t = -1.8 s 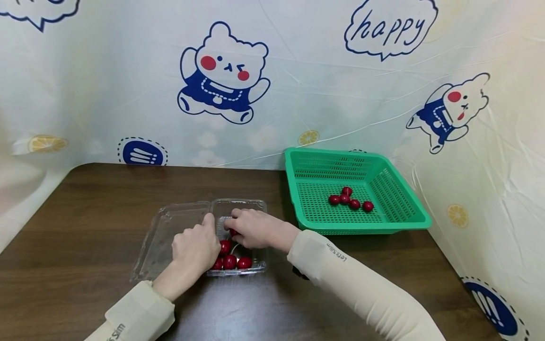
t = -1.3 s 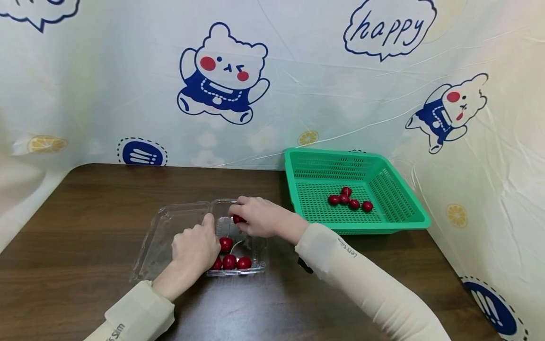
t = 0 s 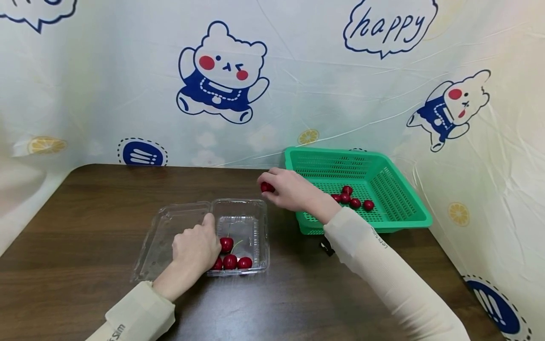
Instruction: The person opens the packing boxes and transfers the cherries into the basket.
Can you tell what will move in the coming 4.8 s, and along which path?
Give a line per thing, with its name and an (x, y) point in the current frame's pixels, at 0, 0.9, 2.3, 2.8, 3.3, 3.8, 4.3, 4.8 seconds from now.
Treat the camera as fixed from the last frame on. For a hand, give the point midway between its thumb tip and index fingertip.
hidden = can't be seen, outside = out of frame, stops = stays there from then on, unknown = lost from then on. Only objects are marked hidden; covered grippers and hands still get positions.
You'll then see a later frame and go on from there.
red cherry: (267, 188) (299, 171) (338, 175) (345, 181) (348, 190) (348, 193) (347, 195) (348, 214)
right hand: (254, 191) (285, 174) (324, 177) (331, 184) (336, 193) (338, 198) stops

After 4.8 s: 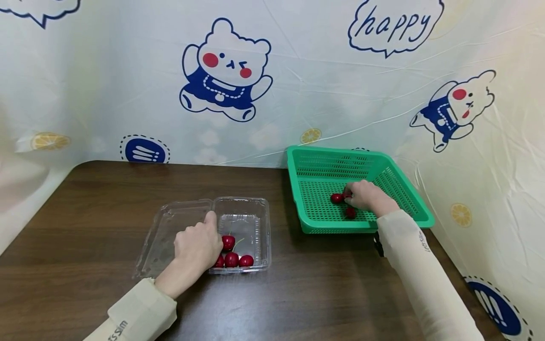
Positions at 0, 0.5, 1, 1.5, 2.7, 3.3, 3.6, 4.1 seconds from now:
right hand: (338, 199) (338, 196) (336, 189) (329, 181) (278, 179) (244, 200) (232, 215) (224, 231)

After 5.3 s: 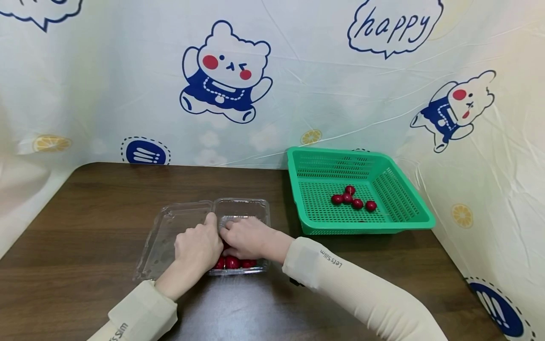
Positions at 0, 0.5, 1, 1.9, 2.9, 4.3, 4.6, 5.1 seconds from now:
red cherry: hidden hidden hidden hidden (258, 192) (311, 172) (317, 174) (329, 177)
right hand: (218, 247) (222, 243) (226, 243) (230, 235) (247, 197) (299, 176) (306, 177) (318, 181)

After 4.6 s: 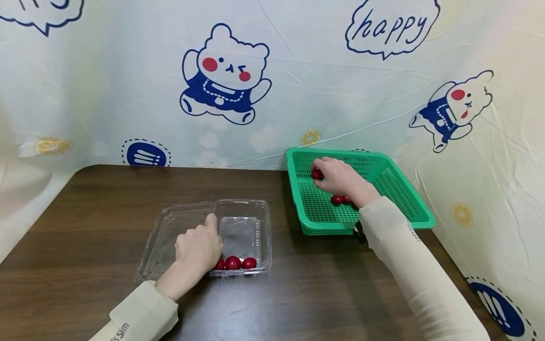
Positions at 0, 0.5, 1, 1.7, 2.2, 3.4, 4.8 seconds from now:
red cherry: (317, 174) (329, 177) (341, 186) (347, 194) (348, 198) (353, 210) (353, 210)
right hand: (306, 178) (318, 182) (330, 190) (338, 200) (339, 204) (340, 200) (307, 182)

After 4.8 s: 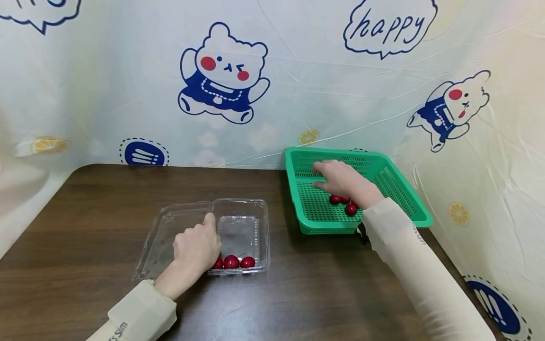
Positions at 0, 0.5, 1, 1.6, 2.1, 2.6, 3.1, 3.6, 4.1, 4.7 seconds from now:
right hand: (305, 181) (278, 185) (250, 206) (236, 234) (233, 251) (235, 262) (235, 261) (233, 258) stops

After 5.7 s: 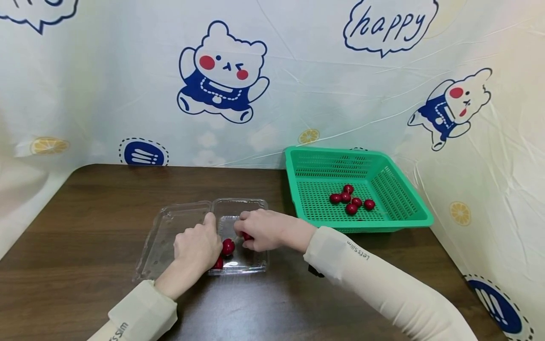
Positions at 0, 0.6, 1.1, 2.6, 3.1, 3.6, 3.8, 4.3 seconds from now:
red cherry: (247, 236) (255, 214) (267, 194) (307, 167) (323, 168) (335, 172) (340, 172) (346, 177)
right hand: (235, 241) (242, 219) (252, 200) (293, 173) (308, 172) (321, 177) (327, 177) (334, 183)

